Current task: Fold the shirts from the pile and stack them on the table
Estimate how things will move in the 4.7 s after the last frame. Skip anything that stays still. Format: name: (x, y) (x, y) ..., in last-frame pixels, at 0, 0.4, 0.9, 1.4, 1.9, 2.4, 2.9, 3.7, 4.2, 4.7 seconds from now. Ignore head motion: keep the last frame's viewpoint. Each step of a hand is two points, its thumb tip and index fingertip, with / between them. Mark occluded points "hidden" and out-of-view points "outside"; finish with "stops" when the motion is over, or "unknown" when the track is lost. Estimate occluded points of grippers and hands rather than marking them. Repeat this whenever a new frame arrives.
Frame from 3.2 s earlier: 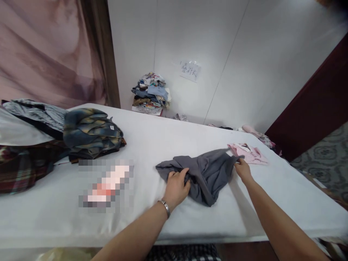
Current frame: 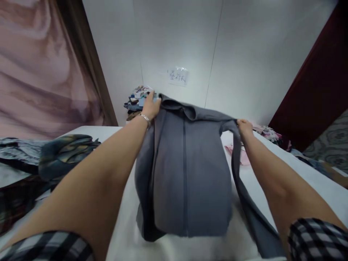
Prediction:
dark gray long-sleeved shirt: (188, 170) (187, 171) (188, 171) (188, 168) (181, 170) (177, 170) (173, 135) (174, 177) (173, 177) (170, 180)
left hand: (160, 100)/(156, 92) (163, 170)/(159, 159) (139, 140)/(136, 136) (220, 203)/(217, 199) (151, 202)/(155, 208) (138, 201)/(145, 197) (131, 109)/(136, 114) (132, 216)/(137, 204) (136, 218)/(139, 209) (134, 228)/(134, 229)
right hand: (235, 119)/(233, 120) (212, 178)/(208, 174) (232, 176)/(229, 170) (243, 175)/(242, 174) (261, 171)/(260, 169) (209, 158)/(212, 158) (230, 118)/(230, 119) (240, 198)/(238, 191) unknown

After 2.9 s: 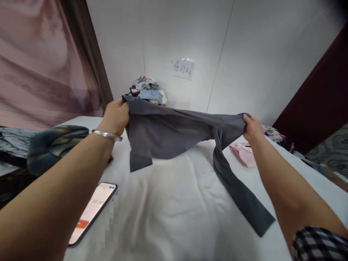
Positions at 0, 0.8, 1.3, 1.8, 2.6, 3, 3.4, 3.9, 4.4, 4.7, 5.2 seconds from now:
dark gray long-sleeved shirt: (177, 132) (176, 177) (174, 177) (172, 181) (176, 182) (176, 185) (172, 171) (169, 170) (174, 169) (174, 169) (179, 160)
left hand: (131, 100)/(137, 106) (130, 218)/(135, 205) (134, 219)/(137, 209) (132, 233)/(132, 233) (125, 239)/(131, 236) (117, 234)/(124, 225) (134, 176)/(133, 170) (146, 199)/(145, 187) (147, 198)/(146, 185) (146, 193)/(145, 185) (234, 164)/(232, 162)
right hand: (240, 116)/(239, 117) (244, 202)/(242, 194) unknown

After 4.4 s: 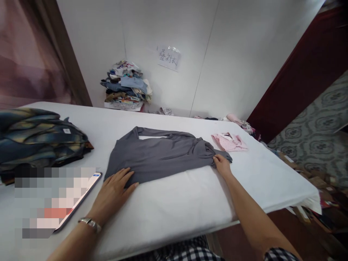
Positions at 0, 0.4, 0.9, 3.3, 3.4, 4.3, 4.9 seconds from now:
dark gray long-sleeved shirt: (162, 156) (162, 155) (166, 146) (164, 157) (164, 156) (164, 152) (166, 157)
left hand: (136, 183)/(133, 172) (134, 179)/(132, 172) (214, 148)/(213, 146) (121, 139)/(116, 144) (124, 151)/(117, 155) (187, 148)/(183, 150) (184, 148)/(179, 147)
right hand: (214, 157)/(213, 158) (214, 157)/(213, 155) (202, 164)/(199, 163) (207, 158)/(205, 161) (210, 157)/(207, 159) (211, 157)/(206, 155) (216, 156)/(211, 154)

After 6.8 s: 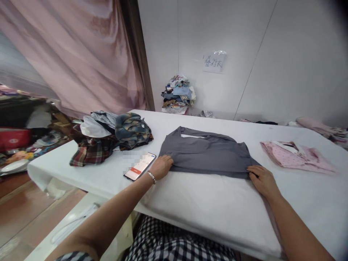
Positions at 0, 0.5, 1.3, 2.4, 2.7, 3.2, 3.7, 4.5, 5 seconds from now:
dark gray long-sleeved shirt: (206, 155) (204, 155) (200, 162) (191, 159) (194, 158) (194, 159) (194, 159) (192, 162) (194, 165)
left hand: (172, 162)/(172, 165) (166, 166)/(173, 165) (163, 173)/(169, 173) (165, 179)/(170, 176) (163, 178)/(170, 175) (174, 162)/(175, 156) (177, 147)/(175, 145) (172, 139)/(173, 139) (168, 151)/(173, 154)
right hand: (250, 172)/(246, 170) (251, 179)/(241, 170) (255, 180)/(242, 173) (193, 103)/(193, 99) (217, 94)/(219, 87) (248, 86)/(249, 86) (213, 157)/(216, 157) (223, 132)/(222, 134) (227, 159)/(226, 150)

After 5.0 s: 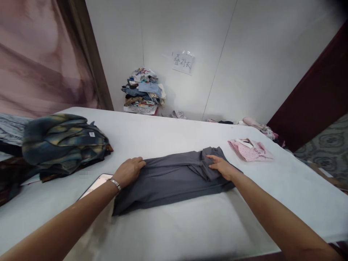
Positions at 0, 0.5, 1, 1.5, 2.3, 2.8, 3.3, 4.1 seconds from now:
dark gray long-sleeved shirt: (174, 178) (177, 179) (179, 177) (178, 179) (182, 174) (178, 177) (183, 179) (176, 177)
left hand: (139, 168)/(145, 169) (150, 170)/(150, 165) (153, 177)/(154, 167) (202, 188)/(201, 184) unknown
right hand: (208, 166)/(205, 155) (223, 172)/(215, 161) (239, 158)/(235, 158) (212, 163)/(206, 162) (222, 159)/(213, 155) (216, 163)/(208, 161) (206, 177)/(201, 177) (211, 152)/(211, 155)

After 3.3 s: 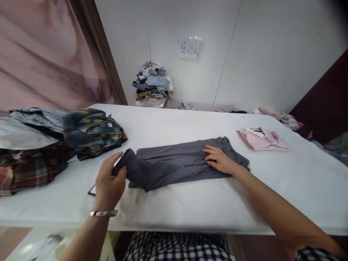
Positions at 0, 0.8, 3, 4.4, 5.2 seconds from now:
dark gray long-sleeved shirt: (185, 162) (180, 162) (180, 163) (193, 163) (187, 162)
right hand: (209, 163)/(204, 162) (214, 140)/(214, 142) (218, 139)/(216, 137) (204, 157)/(202, 152) (206, 159)/(204, 151)

